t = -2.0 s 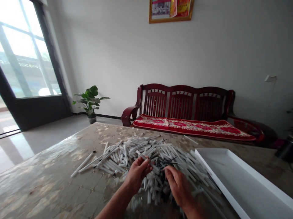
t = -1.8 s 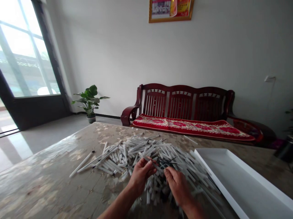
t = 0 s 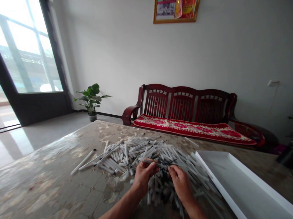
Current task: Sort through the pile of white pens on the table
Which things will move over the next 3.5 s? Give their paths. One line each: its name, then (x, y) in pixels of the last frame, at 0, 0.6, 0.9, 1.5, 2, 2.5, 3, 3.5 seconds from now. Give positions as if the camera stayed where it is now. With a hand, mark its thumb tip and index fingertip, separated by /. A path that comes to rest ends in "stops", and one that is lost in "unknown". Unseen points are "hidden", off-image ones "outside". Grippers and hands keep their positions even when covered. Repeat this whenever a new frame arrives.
white pen barrel: (151, 162) (150, 162) (149, 161) (137, 155) (153, 164) (160, 162) (158, 163) hidden
thin black pen refill: (164, 165) (165, 165) (165, 165) (173, 158) hidden hidden hidden hidden
left hand: (156, 163)/(153, 163) (154, 160)/(152, 162) (155, 161)/(151, 163) (145, 153)/(142, 155) (160, 165)/(158, 166) (143, 152)/(146, 156) (155, 159)/(158, 157) (134, 148)/(134, 146)
right hand: (170, 166)/(166, 171) (170, 167)/(168, 166) (169, 168)/(167, 165) (182, 162)/(181, 162) (167, 169)/(163, 169) (170, 168)/(168, 167) (167, 172)/(163, 168) (169, 171)/(166, 165)

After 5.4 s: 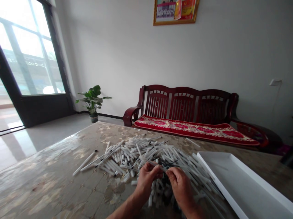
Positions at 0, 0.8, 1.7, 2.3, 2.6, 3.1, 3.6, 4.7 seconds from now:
white pen barrel: (155, 165) (156, 165) (154, 166) (155, 167) (149, 164) (152, 165) (143, 161) hidden
right hand: (168, 170)/(167, 175) (169, 167)/(166, 170) (168, 169)/(166, 167) (168, 168)/(166, 169) (168, 168)/(167, 166) (169, 166)/(167, 167) (181, 162)/(180, 161) (174, 166)/(171, 165)

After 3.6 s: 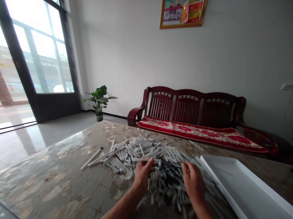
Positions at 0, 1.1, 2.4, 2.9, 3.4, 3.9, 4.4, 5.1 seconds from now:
white capped pen: (100, 159) (100, 159) (100, 159) (130, 146) (135, 147) (130, 159) (122, 179) (122, 179)
white pen with dark tip: (114, 153) (114, 153) hidden (133, 143) (141, 156) (144, 154) (157, 160) (152, 162)
left hand: (154, 158)/(151, 161) (158, 161)/(156, 153) (112, 153)/(114, 152) (133, 147)/(135, 149) (139, 146)/(140, 143) (145, 148)/(150, 146) (164, 162)/(165, 163) (163, 161)/(161, 163)
right hand: (184, 164)/(183, 163) (177, 167)/(174, 166) (171, 175)/(166, 171) (170, 174)/(166, 171) (170, 174)/(166, 170) (169, 175)/(165, 171) (171, 171)/(169, 177) (173, 170)/(170, 170)

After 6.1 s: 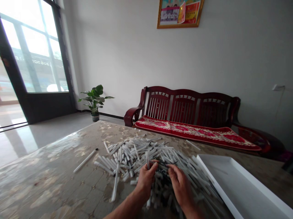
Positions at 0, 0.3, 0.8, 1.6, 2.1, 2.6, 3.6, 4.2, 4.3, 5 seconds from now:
white pen with dark tip: (148, 162) (148, 163) (145, 161) (132, 154) hidden hidden hidden hidden hidden hidden
translucent white pen: hidden hidden hidden hidden (139, 164) (155, 171) (154, 162) (156, 164) stops
left hand: (159, 162)/(158, 164) (158, 161)/(154, 166) (156, 159)/(151, 167) (141, 149)/(141, 153) (135, 147)/(135, 145) (149, 155)/(156, 155) (157, 161)/(156, 163) (158, 163)/(157, 163) (159, 163)/(157, 163) (158, 162)/(157, 165)
right hand: (169, 169)/(166, 167) (168, 170)/(166, 169) (169, 170)/(167, 167) (176, 167)/(176, 163) (174, 169)/(171, 166) (161, 174)/(161, 186) (171, 168)/(169, 170) (172, 167)/(169, 171) (171, 167)/(168, 172) (171, 169)/(168, 168)

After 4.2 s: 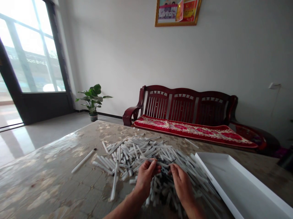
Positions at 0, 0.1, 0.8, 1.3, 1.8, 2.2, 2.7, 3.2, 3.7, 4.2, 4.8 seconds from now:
translucent white pen: (155, 162) (155, 162) (156, 163) (156, 163) (151, 160) (150, 159) (149, 159) (156, 165) (155, 165) (156, 166) (154, 167)
left hand: (157, 161)/(156, 162) (157, 162)/(156, 162) (156, 161)/(155, 164) (156, 160)/(155, 164) (154, 158)/(152, 162) (151, 157)/(150, 160) (151, 156)/(150, 161) (149, 156)/(153, 158) (146, 153)/(147, 158) (146, 154)/(147, 157) (148, 155)/(149, 160)
right hand: (171, 165)/(168, 169) (170, 165)/(167, 170) (169, 168)/(167, 166) (168, 167)/(164, 169) (171, 167)/(169, 165) (172, 167)/(170, 168) (173, 167)/(171, 163) (166, 171)/(162, 172) (166, 171)/(161, 170) (172, 166)/(167, 164) (161, 173)/(157, 170)

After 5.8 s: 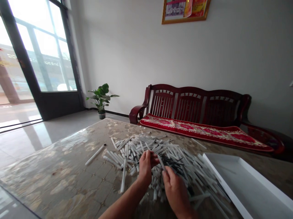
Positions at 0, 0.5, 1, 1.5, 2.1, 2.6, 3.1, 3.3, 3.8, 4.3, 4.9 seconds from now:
white capped pen: (124, 175) (124, 175) (124, 175) (123, 178) (110, 164) stops
left hand: (151, 147)/(152, 152) (159, 151)/(161, 155) (132, 141)/(132, 138) (123, 169)/(125, 160) (163, 169)/(169, 166) (162, 167)/(170, 163) (164, 168)/(166, 169) (165, 167)/(165, 168) stops
right hand: (165, 172)/(161, 168) (166, 171)/(165, 163) (168, 174)/(164, 166) (168, 175)/(163, 169) (181, 162)/(179, 171) (178, 163)/(179, 173) (177, 164)/(176, 172) (177, 165)/(176, 169) (177, 165)/(175, 166) (178, 165)/(175, 163) (177, 164)/(175, 166)

